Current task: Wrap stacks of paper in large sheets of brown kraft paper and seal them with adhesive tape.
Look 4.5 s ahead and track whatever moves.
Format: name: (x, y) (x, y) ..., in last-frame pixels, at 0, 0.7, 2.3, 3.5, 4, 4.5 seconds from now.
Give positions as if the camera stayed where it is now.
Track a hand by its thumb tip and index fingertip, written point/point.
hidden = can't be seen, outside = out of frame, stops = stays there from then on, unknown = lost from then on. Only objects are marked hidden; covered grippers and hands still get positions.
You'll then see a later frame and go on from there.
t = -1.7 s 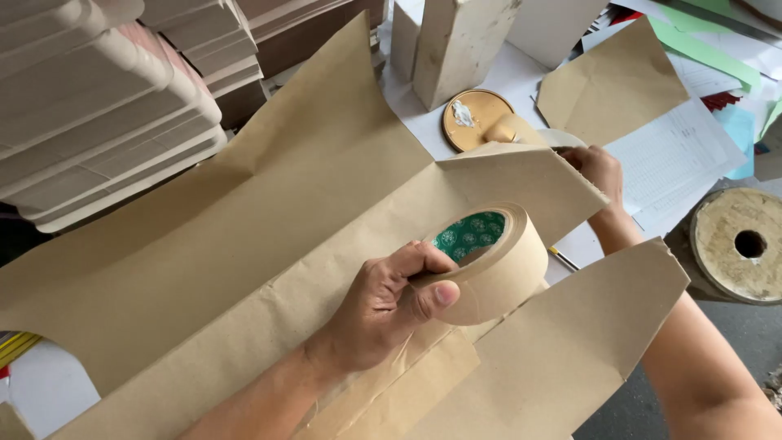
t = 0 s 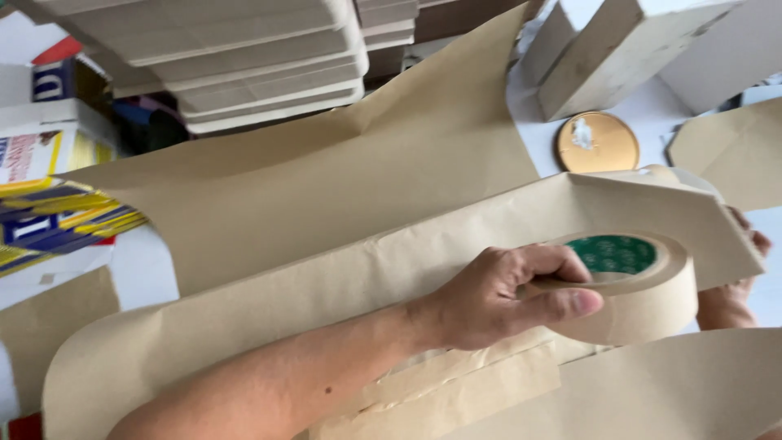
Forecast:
roll of brown paper tape: (617, 287) (620, 284) (540, 205) (536, 212) (546, 207) (550, 212)
strip of brown paper tape: (666, 178) (678, 199) hidden (417, 391) (433, 379) (424, 395)
left hand: (587, 300)/(582, 302) (587, 302)/(575, 307) (503, 192)/(542, 212) (506, 195)/(546, 221) (506, 197)/(547, 213) (499, 196)/(541, 215)
right hand: (695, 248)/(711, 231) (667, 238)/(676, 203) unknown

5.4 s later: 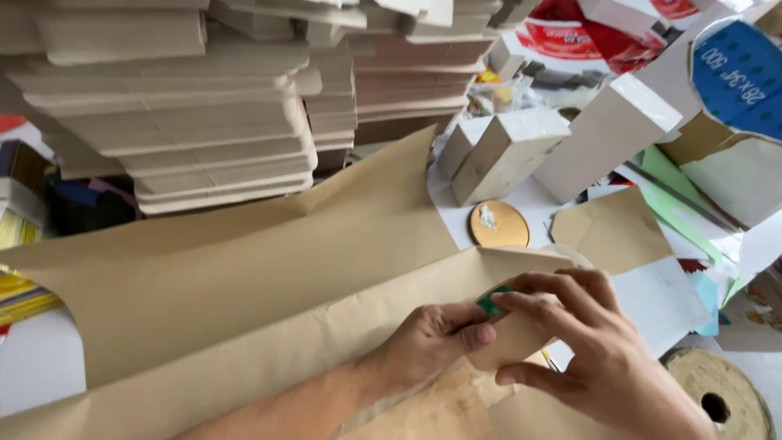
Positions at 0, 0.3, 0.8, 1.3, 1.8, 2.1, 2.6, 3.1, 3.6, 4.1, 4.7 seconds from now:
roll of brown paper tape: (511, 328) (539, 322) (529, 323) (492, 283) (491, 282) (477, 286) (506, 308) outside (628, 381) (620, 366) (620, 366)
paper stack wrapped in kraft paper: (367, 385) (367, 385) (367, 385) (367, 385) (367, 385) (367, 385) (367, 385) (367, 385) (367, 385) outside (455, 381)
strip of brown paper tape: (422, 413) (422, 413) (422, 413) outside outside outside outside outside outside outside hidden
left hand: (487, 329)/(504, 330) (494, 326)/(508, 322) (505, 337)/(510, 333) (476, 285)/(490, 288) (452, 293)/(464, 302) (450, 285)/(458, 304) (485, 307)/(488, 305) outside (368, 346)/(339, 286) (476, 408)/(464, 328) (555, 394)/(558, 295)
right hand: (501, 381)/(503, 294) (543, 363)/(542, 293) (534, 333)/(549, 311) outside outside outside/(440, 373) (581, 423)/(622, 371) outside/(728, 396) (632, 419)/(642, 404) outside (490, 414)/(453, 395)

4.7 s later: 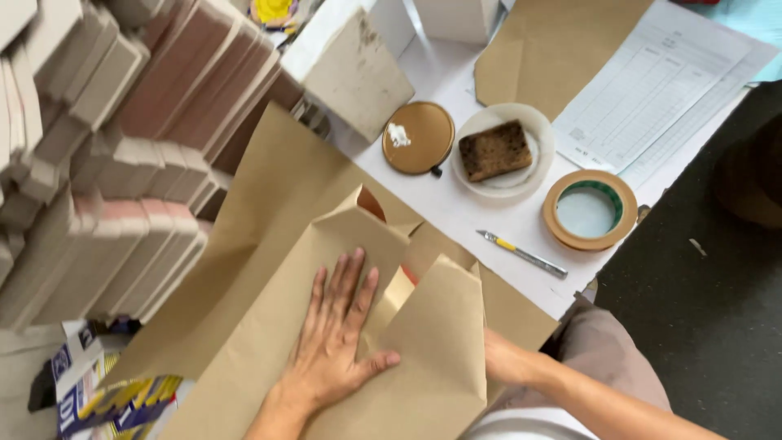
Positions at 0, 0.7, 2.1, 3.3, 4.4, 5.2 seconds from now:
paper stack wrapped in kraft paper: (354, 361) (380, 294) (392, 288) (406, 279) (349, 338) (296, 382)
left hand: (402, 361)/(372, 269) (371, 205)/(377, 239) (405, 228)/(413, 224) (468, 349)/(475, 350) (445, 436)/(438, 424) outside
right hand: (452, 340)/(433, 326) (418, 252)/(417, 217) (472, 302)/(458, 265) (473, 273)/(467, 261) (460, 262)/(450, 240) (450, 266)/(440, 245)

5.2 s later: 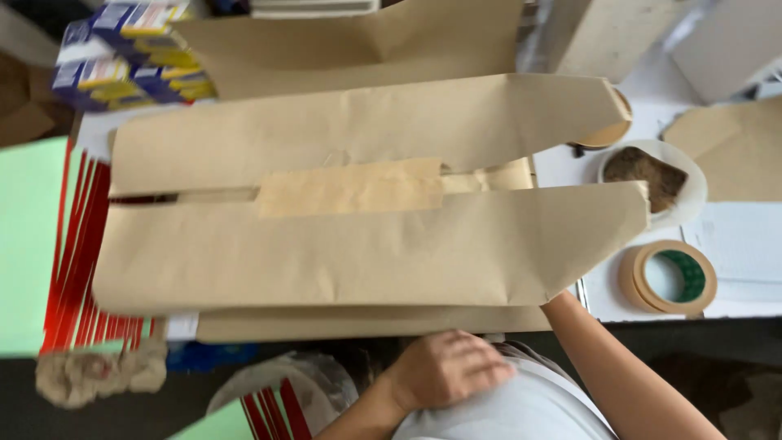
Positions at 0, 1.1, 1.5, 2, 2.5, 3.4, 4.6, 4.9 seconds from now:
paper stack wrapped in kraft paper: (348, 202) (368, 220) (357, 221) (336, 208) (334, 201) (336, 213) (311, 221) (308, 213)
left hand: (492, 377)/(508, 367) (305, 325)/(289, 330) (307, 330)/(281, 276) (324, 323)/(287, 292) (319, 309)/(284, 282) (302, 317)/(298, 271) (308, 323)/(296, 269) (307, 324)/(296, 272)
right hand: (562, 238)/(565, 218) (405, 360)/(390, 329) (355, 333)/(326, 278) (265, 141)/(293, 116) (268, 133)/(304, 112) (264, 163)/(298, 120) (229, 245)/(207, 231) (229, 242)/(220, 226)

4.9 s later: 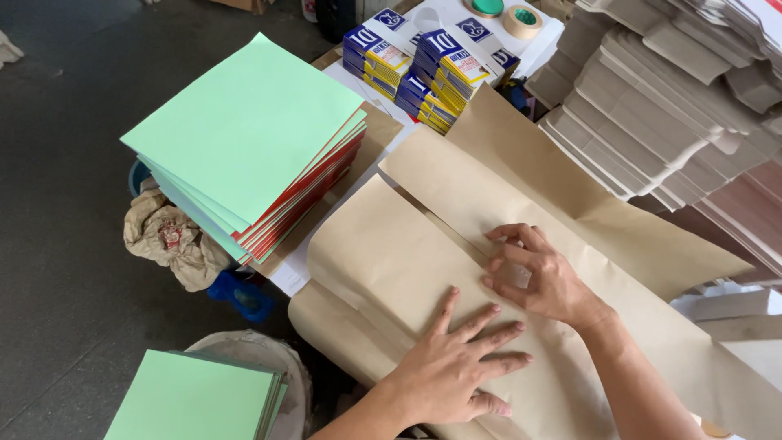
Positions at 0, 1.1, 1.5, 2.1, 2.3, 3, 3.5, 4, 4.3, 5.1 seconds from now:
strip of brown paper tape: (544, 308) (544, 308) (544, 308) (544, 308) (544, 308) (529, 324) (527, 318) (520, 317) (509, 296) (568, 329)
left hand: (508, 416)/(525, 362) (494, 368)/(502, 334) (488, 322)/(485, 303) (473, 274)/(462, 243) (473, 269)/(465, 261) (477, 272)/(469, 269) (477, 270)/(468, 267) (479, 270)/(468, 268) (479, 268)/(468, 267) (475, 267)/(489, 251)
right hand: (488, 285)/(494, 269) (496, 273)/(494, 261) (505, 274)/(495, 263) (512, 276)/(499, 261) (509, 282)/(495, 264) (505, 281)/(499, 247) (505, 279)/(500, 248) (512, 263)/(507, 254) (515, 272)/(509, 256) (599, 310)/(595, 304)

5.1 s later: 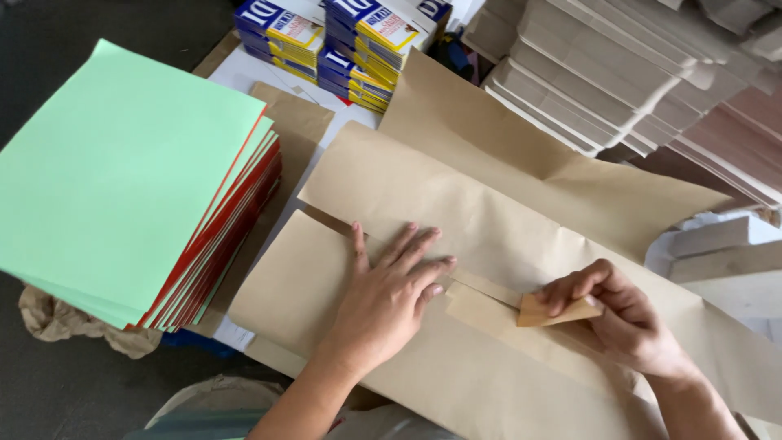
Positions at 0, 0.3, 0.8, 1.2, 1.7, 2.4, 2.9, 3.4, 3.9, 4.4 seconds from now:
paper stack wrapped in kraft paper: (470, 299) (470, 299) (470, 299) (470, 299) (470, 299) (470, 299) (470, 299) (470, 299) (497, 301) (495, 293)
strip of brown paper tape: (556, 310) (600, 338) (639, 370) (662, 392) (661, 408) (624, 398) (661, 418) outside hidden hidden
left hand: (434, 289)/(448, 265) (439, 289)/(450, 264) (436, 290)/(450, 262) (435, 291)/(448, 262) (434, 290)/(448, 262) (433, 290)/(447, 262) (433, 291)/(447, 263) (440, 283)/(448, 252) (439, 281)/(445, 255) (453, 290)/(445, 277)
right hand: (584, 306)/(578, 302) (653, 348)/(648, 337) (729, 405)/(719, 397) outside outside (627, 425)/(642, 437) outside outside/(764, 392) (560, 342)/(571, 270) (584, 303)/(596, 293)

